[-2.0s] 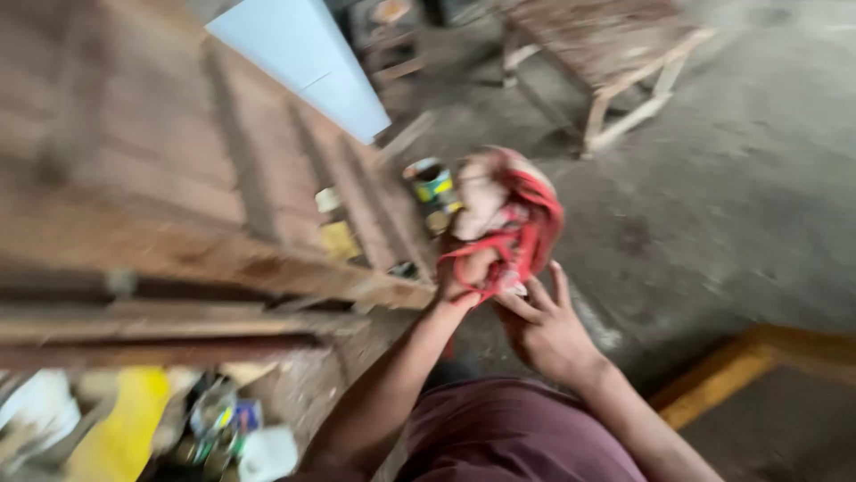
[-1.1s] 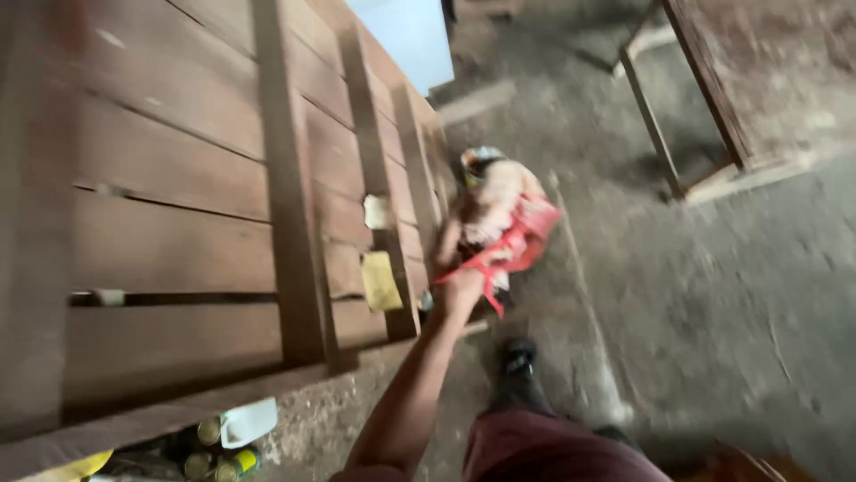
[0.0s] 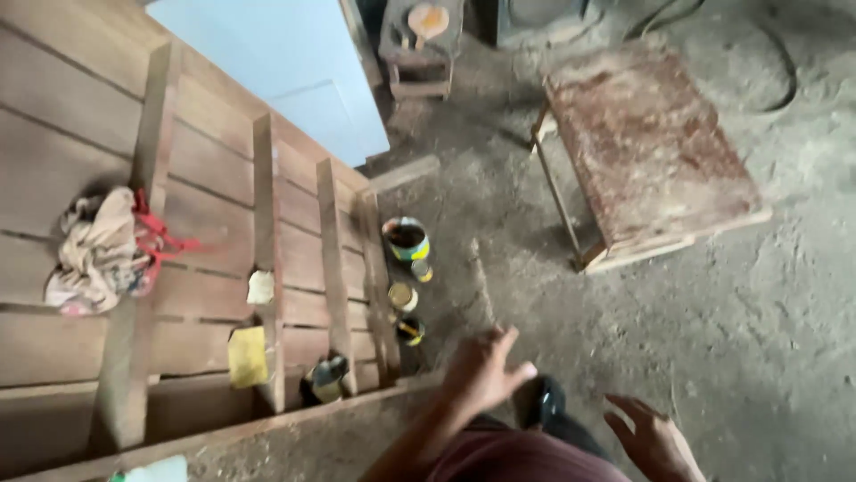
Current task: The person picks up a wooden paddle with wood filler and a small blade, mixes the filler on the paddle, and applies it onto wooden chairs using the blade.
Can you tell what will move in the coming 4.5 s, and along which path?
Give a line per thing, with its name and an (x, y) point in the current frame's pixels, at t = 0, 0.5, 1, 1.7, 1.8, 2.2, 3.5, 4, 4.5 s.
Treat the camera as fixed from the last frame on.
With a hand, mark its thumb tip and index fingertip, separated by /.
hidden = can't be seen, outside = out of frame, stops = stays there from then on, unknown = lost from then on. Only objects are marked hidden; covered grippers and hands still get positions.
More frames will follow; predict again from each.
round wooden paddle with filler: (428, 21) (428, 21) (428, 21) (428, 21) (428, 21) (428, 21) (620, 1) (702, 153) (825, 218)
small dark-handled blade: hidden hidden hidden (436, 64) (438, 64) (459, 42) (615, 43) (692, 191) (827, 276)
left hand: (531, 365)/(512, 326) (523, 253)/(506, 220) (479, 142)/(464, 133) (449, 107)/(430, 112) (448, 97)/(430, 100) (426, 69)/(419, 81) (590, 65)/(591, 53) (637, 174)/(658, 162) (757, 223)/(762, 230)
right hand: (608, 414)/(610, 393) (582, 267)/(582, 257) (516, 145)/(516, 141) (455, 76)/(458, 74) (452, 79)/(454, 74) (466, 56)/(462, 59) (598, 43)/(593, 53) (674, 180)/(670, 188) (806, 267)/(802, 280)

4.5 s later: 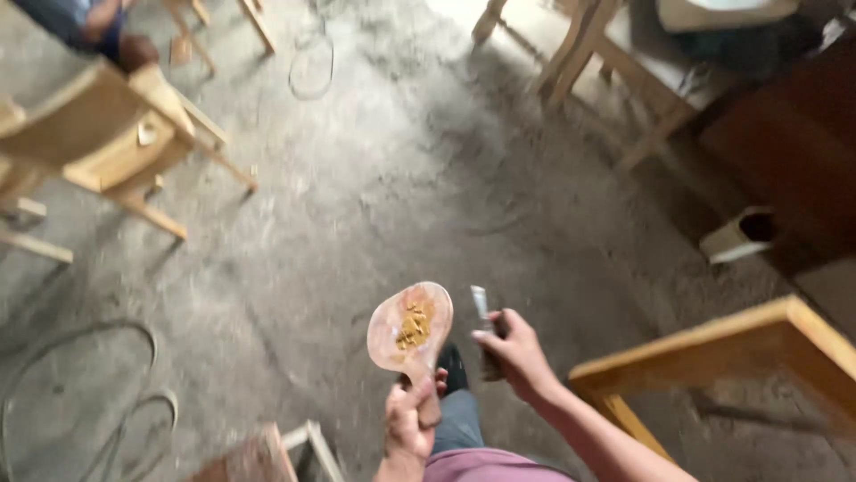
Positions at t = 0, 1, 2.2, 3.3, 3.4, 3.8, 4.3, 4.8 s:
round wooden paddle with filler: (411, 329) (441, 55) (332, 103) (316, 98) (318, 101) (315, 110) (306, 121) (300, 123)
small dark-handled blade: (484, 319) hidden (389, 129) (356, 96) (359, 99) (360, 124) stops
left hand: (427, 380)/(425, 358) (453, 161)/(447, 168) (414, 191)/(411, 202) (409, 179)/(404, 186) (410, 181)/(407, 189) (404, 189)/(402, 200) (401, 190)/(397, 199) (398, 187)/(393, 195)
right hand: (475, 333)/(483, 323) (607, 22)/(612, 15) (412, 132)/(398, 128) (381, 93)/(364, 93) (384, 99)/(367, 98) (382, 122)/(367, 118) (378, 118)/(362, 124) (379, 126)/(370, 122)

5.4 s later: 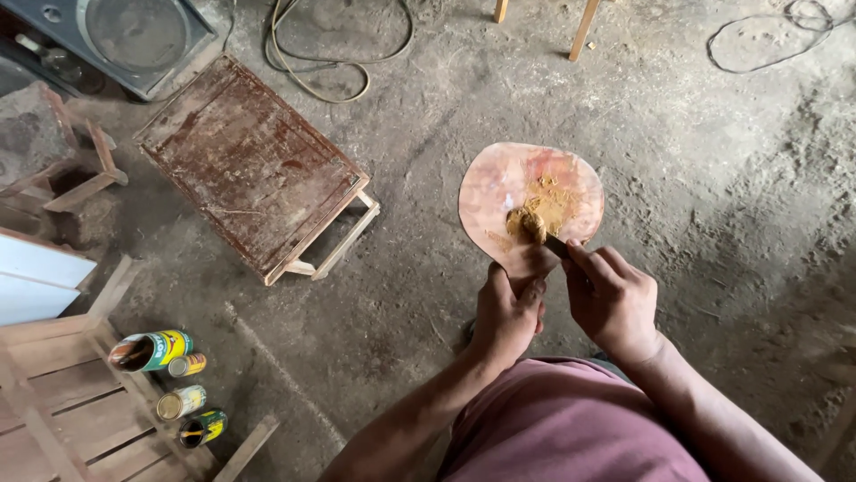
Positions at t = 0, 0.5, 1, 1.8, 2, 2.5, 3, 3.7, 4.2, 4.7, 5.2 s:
round wooden paddle with filler: (531, 209) (547, 218) (567, 231) (569, 229) (577, 227) (566, 237) (551, 237) (549, 224) (527, 191) (476, 138) (494, 69)
small dark-handled blade: (556, 246) (579, 243) (609, 244) (591, 263) (618, 261) (630, 229) (588, 256) (569, 235) (549, 211) (581, 120) (558, 70)
left hand: (543, 281)/(529, 274) (544, 290)/(534, 283) (544, 305)/(535, 299) (546, 300)/(536, 298) (554, 303)/(543, 301) (548, 313)/(539, 307) (538, 308)/(529, 303) (529, 296)/(523, 290) (528, 257)/(516, 257) (496, 192)/(483, 193) (504, 117)/(492, 115)
right hand: (568, 262)/(570, 245) (608, 256)/(574, 235) (662, 260)/(617, 246) (635, 292)/(594, 266) (654, 279)/(620, 258) (654, 250)/(644, 224) (611, 277)/(600, 249) (595, 253)/(578, 231) (575, 222)/(557, 200) (592, 131)/(586, 112) (574, 76)/(566, 60)

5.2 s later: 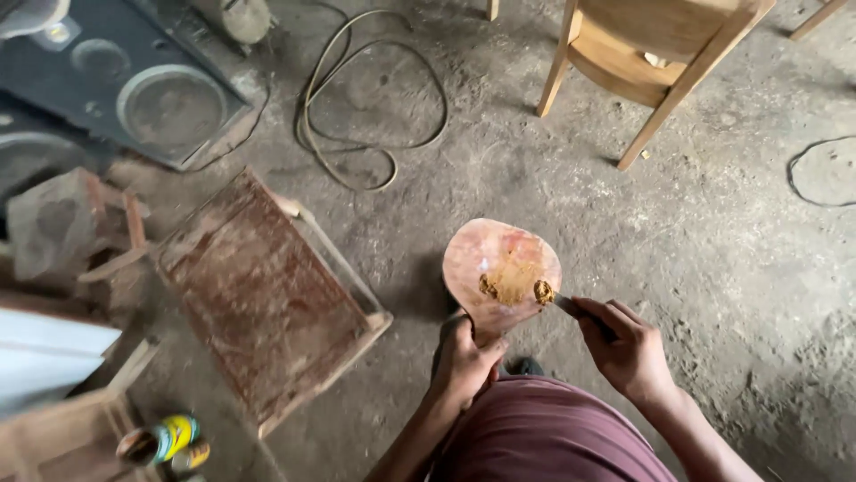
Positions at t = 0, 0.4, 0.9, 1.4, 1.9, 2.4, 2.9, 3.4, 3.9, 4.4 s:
round wooden paddle with filler: (502, 273) (511, 199) (517, 126) (542, 53) (547, 11) (561, 4) (573, 17) (560, 11) outside outside
small dark-handled blade: (568, 307) (558, 222) (565, 134) (582, 52) (578, 17) (591, 15) (611, 29) (631, 16) (550, 33) (445, 15)
left hand: (505, 338)/(494, 325) (498, 252)/(489, 239) (505, 169)/(495, 171) (539, 103)/(524, 104) (536, 67)/(523, 68) (547, 59)/(536, 56) (559, 67)/(541, 69) (557, 62)/(543, 66) (522, 44)/(517, 45) (461, 15)/(459, 28)
right hand: (586, 319)/(579, 299) (569, 236)/(566, 218) (570, 147)/(573, 128) (594, 70)/(585, 45) (615, 38)/(582, 8) (623, 34)/(592, 7) (642, 46)/(613, 23) (645, 29)/(634, 14) (565, 44)/(562, 32) (474, 30)/(479, 19)

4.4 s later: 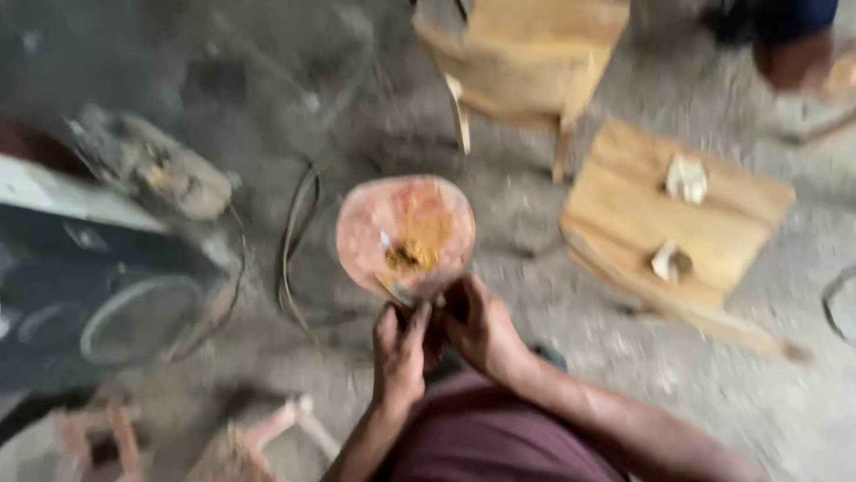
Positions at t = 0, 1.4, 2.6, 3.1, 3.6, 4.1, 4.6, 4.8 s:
round wooden paddle with filler: (405, 237) (286, 154) (437, 150) (445, 149) (450, 151) (447, 148) (430, 160) (431, 161)
small dark-handled blade: (404, 296) (326, 191) (430, 183) (470, 147) (468, 151) (466, 159) (489, 133) (484, 133)
light wooden chair: (528, 60) (517, 24) (410, 22) stops
left hand: (423, 293)/(424, 301) (316, 183)/(318, 188) (433, 175)/(433, 182) (445, 172)/(441, 183) (450, 180)/(450, 180) (447, 176)/(445, 178) (432, 186)/(430, 189) (431, 187)/(430, 189)
right hand: (442, 312)/(446, 292) (506, 89)/(515, 89) (445, 191)/(453, 190) (484, 154)/(476, 148) (483, 155)/(463, 148) (472, 162)/(460, 162) (499, 138)/(493, 135) (497, 136)/(490, 132)

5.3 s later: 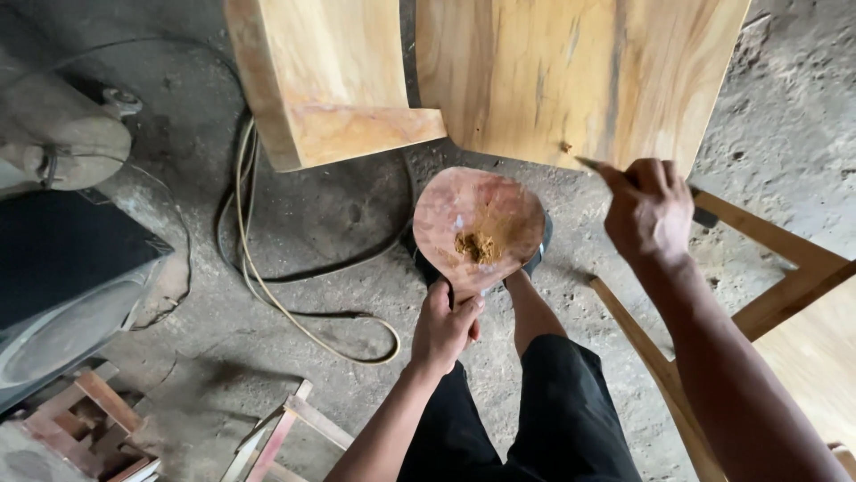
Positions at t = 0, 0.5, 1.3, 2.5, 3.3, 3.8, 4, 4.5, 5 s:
round wooden paddle with filler: (479, 228) (480, 227) (489, 227) (493, 228) (496, 221) (497, 217) (493, 217) (487, 216) (476, 246)
small dark-handled blade: (593, 166) (588, 157) (593, 158) (629, 172) (644, 148) (612, 155) (622, 167) (615, 155) (596, 182)
right hand: (616, 172)/(598, 162) (620, 181)/(595, 162) (625, 182)/(600, 163) (649, 193)/(635, 182) (666, 163)/(636, 153) (648, 169)/(615, 158) (654, 175)/(623, 162) (656, 175)/(625, 159) (618, 199)/(609, 191)

